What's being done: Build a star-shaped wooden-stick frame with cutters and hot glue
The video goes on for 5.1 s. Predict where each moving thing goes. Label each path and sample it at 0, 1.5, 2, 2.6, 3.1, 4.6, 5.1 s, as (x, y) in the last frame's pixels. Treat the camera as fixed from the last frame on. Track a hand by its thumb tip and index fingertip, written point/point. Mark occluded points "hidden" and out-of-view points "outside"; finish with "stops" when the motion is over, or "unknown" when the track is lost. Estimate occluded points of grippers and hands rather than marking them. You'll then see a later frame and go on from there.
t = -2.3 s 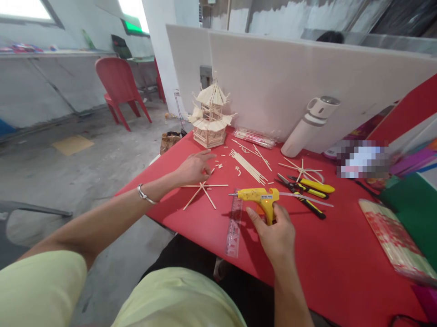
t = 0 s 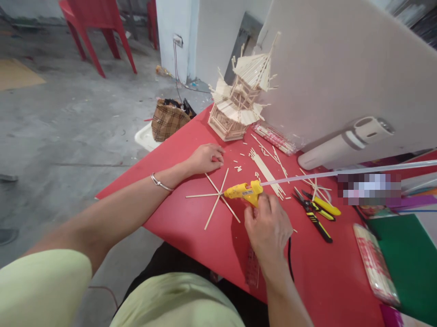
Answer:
left hand: (221, 163)/(222, 165) (213, 174)/(213, 179) stops

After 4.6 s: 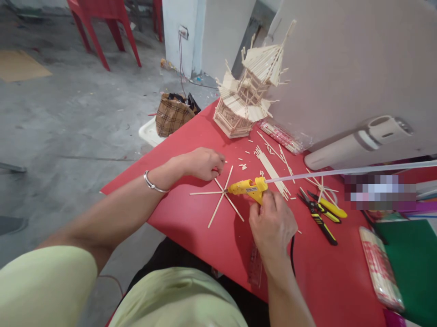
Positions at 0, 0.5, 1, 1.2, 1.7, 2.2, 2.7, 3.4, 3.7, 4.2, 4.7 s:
yellow hot glue gun: (251, 188) (250, 186) (251, 187) (252, 187) (253, 187) (253, 187) (256, 189) (268, 195) (262, 193) (258, 191) (257, 192)
right hand: (263, 200)/(263, 191) (263, 198)/(262, 188) (263, 199)/(262, 189) (265, 200)/(263, 190) (266, 200)/(264, 190) (266, 202)/(263, 192) (269, 202)/(266, 194) (254, 202)/(275, 203) (258, 200)/(269, 202) (255, 199)/(268, 197) (258, 203)/(267, 198)

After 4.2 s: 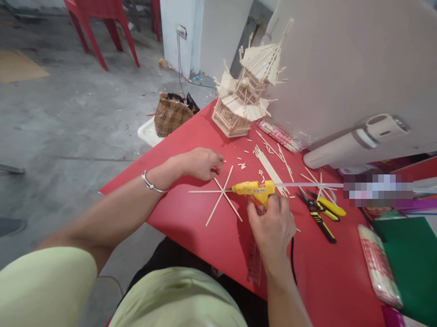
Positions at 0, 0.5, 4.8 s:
yellow hot glue gun: (257, 190) (256, 191) (327, 256)
left hand: (213, 173)/(213, 177) (213, 173)/(214, 177) (297, 194)/(326, 188)
right hand: (254, 198)/(267, 195) (257, 202)/(266, 197) (351, 216)/(355, 198)

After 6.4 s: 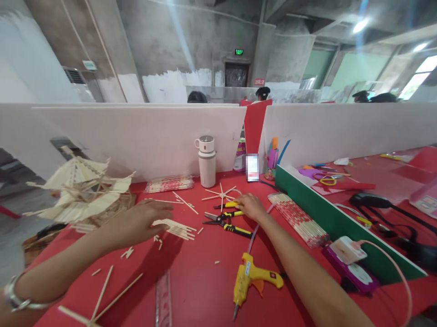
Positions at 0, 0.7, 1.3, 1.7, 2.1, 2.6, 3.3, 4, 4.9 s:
large six-spoke wooden stick star: (92, 322) (92, 322) (92, 322) (92, 322) (92, 322) outside outside stops
small wooden stick star: (223, 194) (223, 195) (232, 187) (224, 195) stops
left hand: (168, 224)/(173, 219) (90, 262)/(105, 252) (34, 299)/(56, 285) (58, 304)/(76, 294) (76, 313)/(88, 302) (76, 319)/(84, 316) (76, 324)/(85, 321) (81, 326)/(90, 321) (82, 324)/(88, 325)
right hand: (237, 206)/(233, 201) (233, 199)/(235, 195) (244, 193)/(243, 193) (226, 203)/(225, 204) (130, 310)/(130, 303) outside outside stops

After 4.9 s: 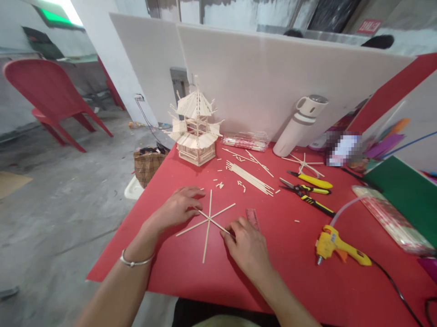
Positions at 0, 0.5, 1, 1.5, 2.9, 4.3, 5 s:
bunch of short wooden stick offcuts: (241, 185) (241, 185) (241, 185) (241, 185) (241, 181) (220, 184) (214, 199)
left hand: (199, 209)/(201, 212) (193, 204)/(200, 208) (194, 197)/(197, 200) (197, 196)/(199, 199) (197, 195)/(200, 197) (203, 190)/(206, 189) (200, 187)/(216, 189)
right hand: (226, 230)/(228, 234) (229, 223)/(230, 225) (247, 192)/(245, 193) (251, 186)/(249, 188) (245, 181)/(242, 181) (224, 189)/(219, 190) (278, 209)/(270, 209)

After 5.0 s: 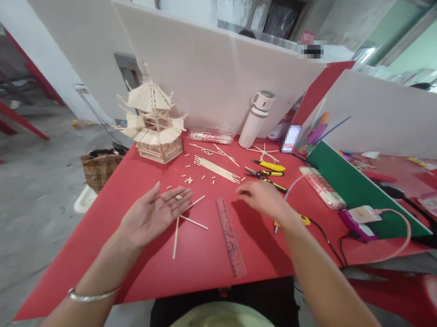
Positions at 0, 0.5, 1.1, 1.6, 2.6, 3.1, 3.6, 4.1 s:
bunch of short wooden stick offcuts: (179, 197) (239, 213) (208, 205) (189, 197) (186, 199) (188, 175) (199, 162) (193, 162)
left hand: (163, 187)/(182, 187) (227, 200)/(240, 206) (194, 196)/(208, 196) (179, 190)/(192, 189) (186, 200)/(185, 191) (184, 169)/(191, 167) (194, 154)/(203, 157) (186, 154)/(196, 156)
right hand: (242, 196)/(236, 197) (261, 204)/(257, 205) (225, 180)/(221, 180) (210, 181)/(207, 183) (221, 174)/(218, 176) (228, 152)/(225, 154) (230, 154)/(228, 154) (208, 151)/(205, 151)

